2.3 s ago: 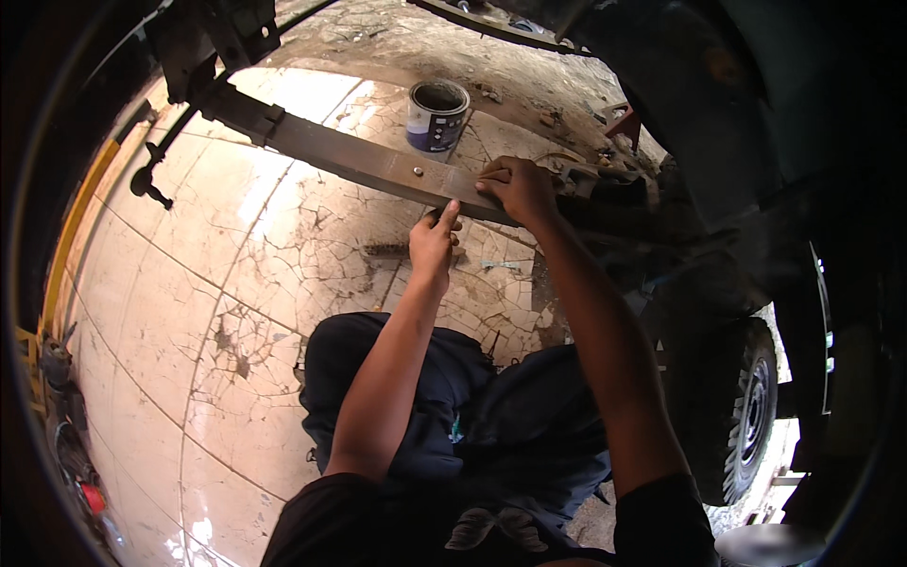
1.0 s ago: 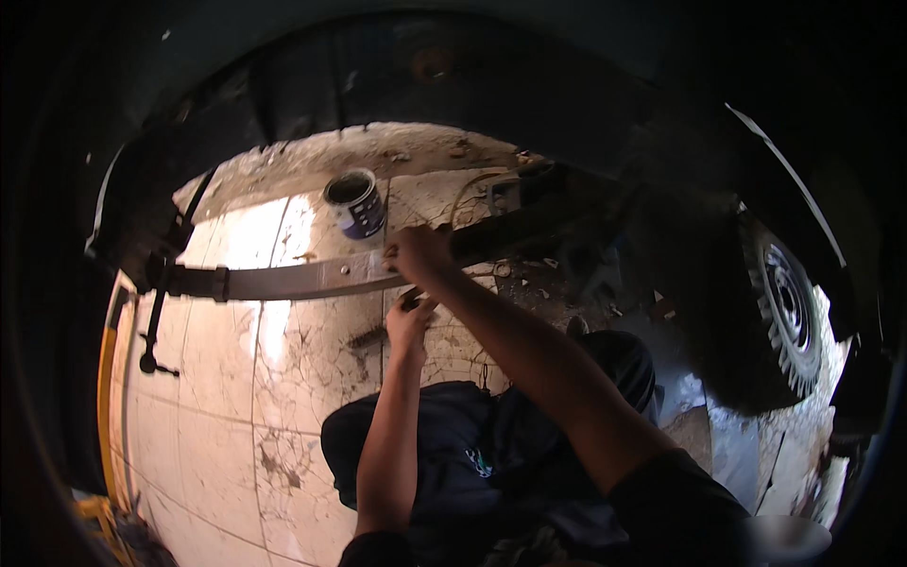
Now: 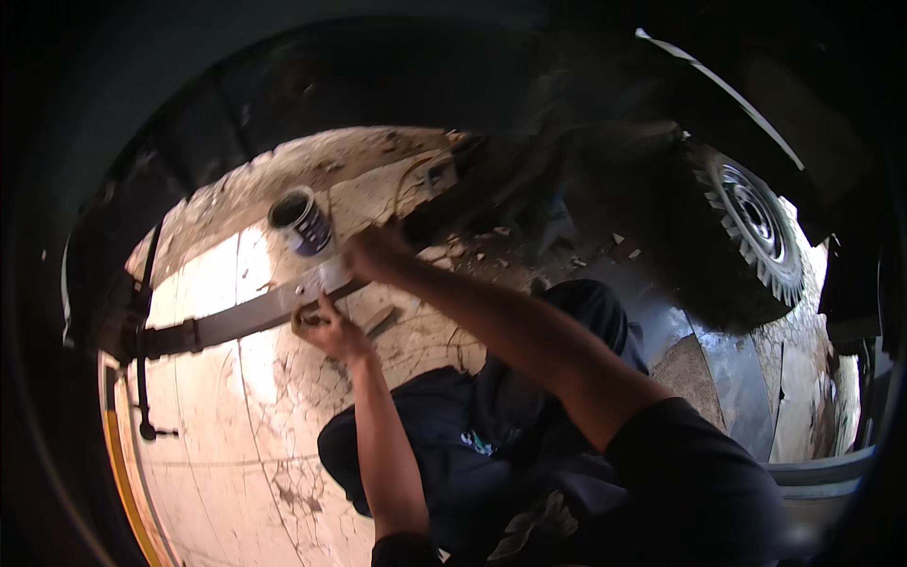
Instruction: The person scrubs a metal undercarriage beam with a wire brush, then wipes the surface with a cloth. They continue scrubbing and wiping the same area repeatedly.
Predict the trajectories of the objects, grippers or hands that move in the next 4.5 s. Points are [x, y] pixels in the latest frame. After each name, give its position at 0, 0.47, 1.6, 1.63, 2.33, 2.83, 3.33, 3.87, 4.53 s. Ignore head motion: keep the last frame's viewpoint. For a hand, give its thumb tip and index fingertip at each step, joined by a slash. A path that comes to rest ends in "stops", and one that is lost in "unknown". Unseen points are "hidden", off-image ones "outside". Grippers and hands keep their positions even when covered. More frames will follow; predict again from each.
brown sandpaper piece: [373, 238] [383, 233] hidden hidden [369, 235] [370, 243] [360, 242] [337, 239] [337, 228]
left hand: [312, 300]/[311, 300] [366, 273]/[328, 255] [380, 265]/[348, 233] [376, 271]/[344, 239] [364, 291]/[328, 251] [350, 311]/[319, 277] [354, 355]/[350, 350] [351, 344]/[349, 343] [341, 337]/[341, 334]
right hand: [354, 276]/[356, 263] [376, 243]/[377, 230] [384, 219]/[383, 214] [381, 225]/[381, 220] [374, 238]/[366, 237] [368, 250]/[361, 238] [354, 251]/[346, 239] [331, 255]/[326, 244] [330, 246]/[324, 232]

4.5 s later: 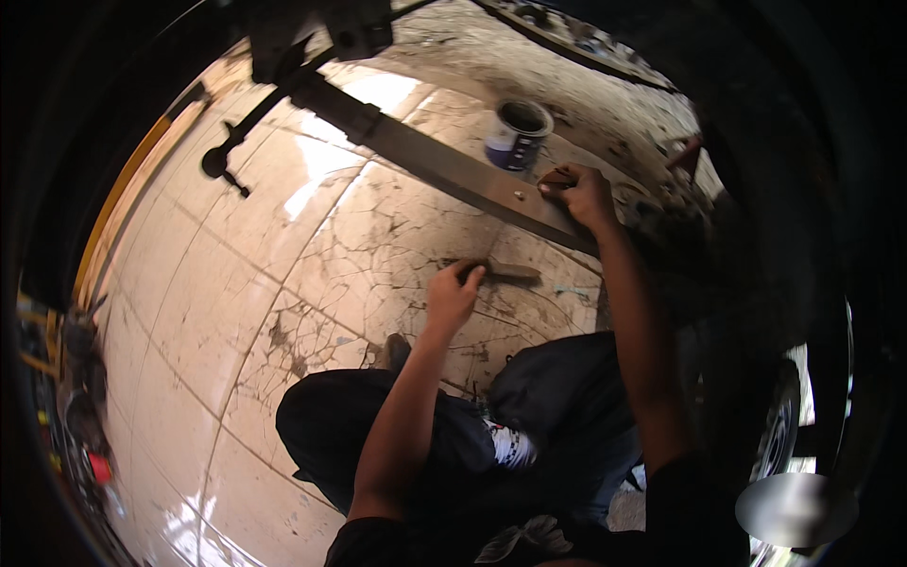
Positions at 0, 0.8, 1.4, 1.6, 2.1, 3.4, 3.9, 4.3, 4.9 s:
brown sandpaper piece: [556, 181] [612, 226] [648, 259] [644, 267] [648, 260] [638, 270] hidden hidden hidden
left hand: [476, 267]/[473, 262] [473, 303]/[474, 298] [485, 319]/[493, 309] [517, 313]/[526, 303] [660, 262]/[654, 247] [637, 288]/[657, 241] [637, 301]/[659, 253] [642, 282]/[664, 243] [630, 278]/[662, 248]
right hand: [537, 189]/[540, 173] [649, 273]/[658, 267] [647, 255]/[651, 257] [644, 262]/[648, 267] [646, 260]/[654, 257] [684, 288]/[689, 287] [696, 253]/[698, 247] stops

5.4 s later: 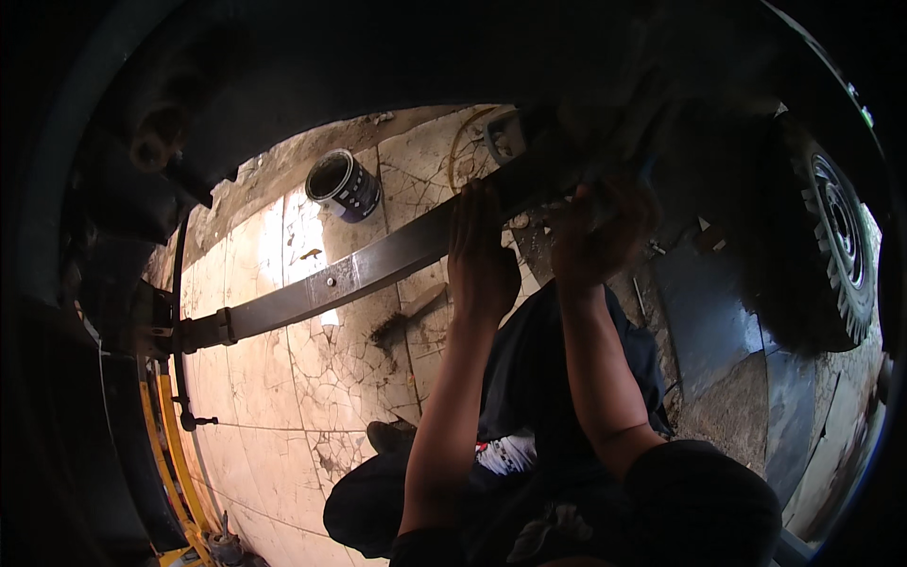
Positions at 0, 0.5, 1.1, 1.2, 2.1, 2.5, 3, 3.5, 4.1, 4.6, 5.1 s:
brown sandpaper piece: hidden hidden hidden hidden [440, 287] [390, 319] [221, 322] hidden hidden hidden hidden
left hand: [487, 245]/[486, 185] [500, 218]/[489, 186] [493, 226]/[486, 184] [488, 226]/[483, 184] [450, 290]/[440, 264] [401, 323]/[381, 310] [228, 339]/[214, 317] [250, 306]/[225, 298] [251, 321]/[230, 308] [253, 315]/[231, 303] [249, 325]/[231, 309]
right hand: [584, 178]/[637, 160] [615, 106]/[639, 71] [612, 124]/[630, 91] [612, 125]/[630, 92] [606, 122]/[625, 91] [515, 178]/[509, 145] [291, 300]/[273, 280] [285, 307]/[289, 269] [290, 310]/[291, 268] [298, 318]/[278, 286] [297, 318]/[279, 286]

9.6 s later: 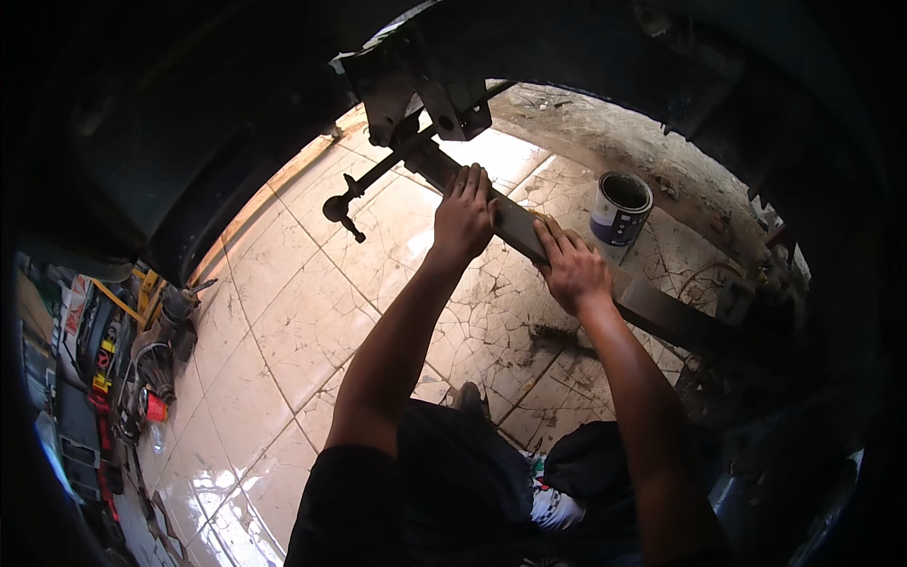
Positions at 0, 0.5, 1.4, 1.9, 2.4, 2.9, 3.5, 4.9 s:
left hand: [491, 197]/[482, 169] [491, 193]/[482, 169] [485, 213]/[478, 187] [479, 217]/[470, 188] [482, 214]/[469, 187] [479, 203]/[464, 177] [488, 215]/[464, 189] [480, 203]/[465, 178]

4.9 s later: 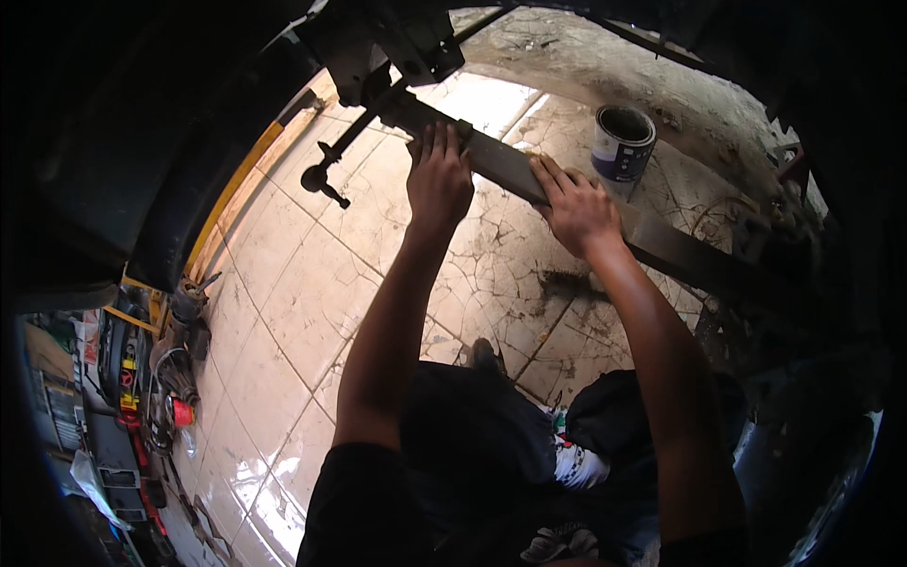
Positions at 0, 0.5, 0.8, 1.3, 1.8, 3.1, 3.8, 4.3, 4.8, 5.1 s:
brown sandpaper piece: [417, 147] [413, 153] [419, 152] [483, 251] [521, 279] [570, 296] [529, 339] [511, 345] stops
dark steering tie rod with ball joint: [354, 130] [354, 130] [354, 130] [354, 130] [354, 130] [354, 130] [362, 123] [356, 135] [424, 133] [442, 138]
left hand: [466, 149]/[447, 125] [468, 151]/[454, 122] [440, 168]/[446, 136] [475, 248]/[479, 234] [514, 266]/[515, 262] [545, 286]/[533, 276] [315, 175]/[326, 162] [326, 164]/[332, 173] [372, 199]/[377, 208] [384, 209]/[402, 211]
right hand: [541, 197]/[536, 157] [543, 202]/[539, 158] [541, 202]/[535, 159] [547, 204]/[537, 159] [548, 248]/[540, 207] [571, 297]/[565, 284] [536, 343]/[520, 328] [525, 346]/[509, 334] stops

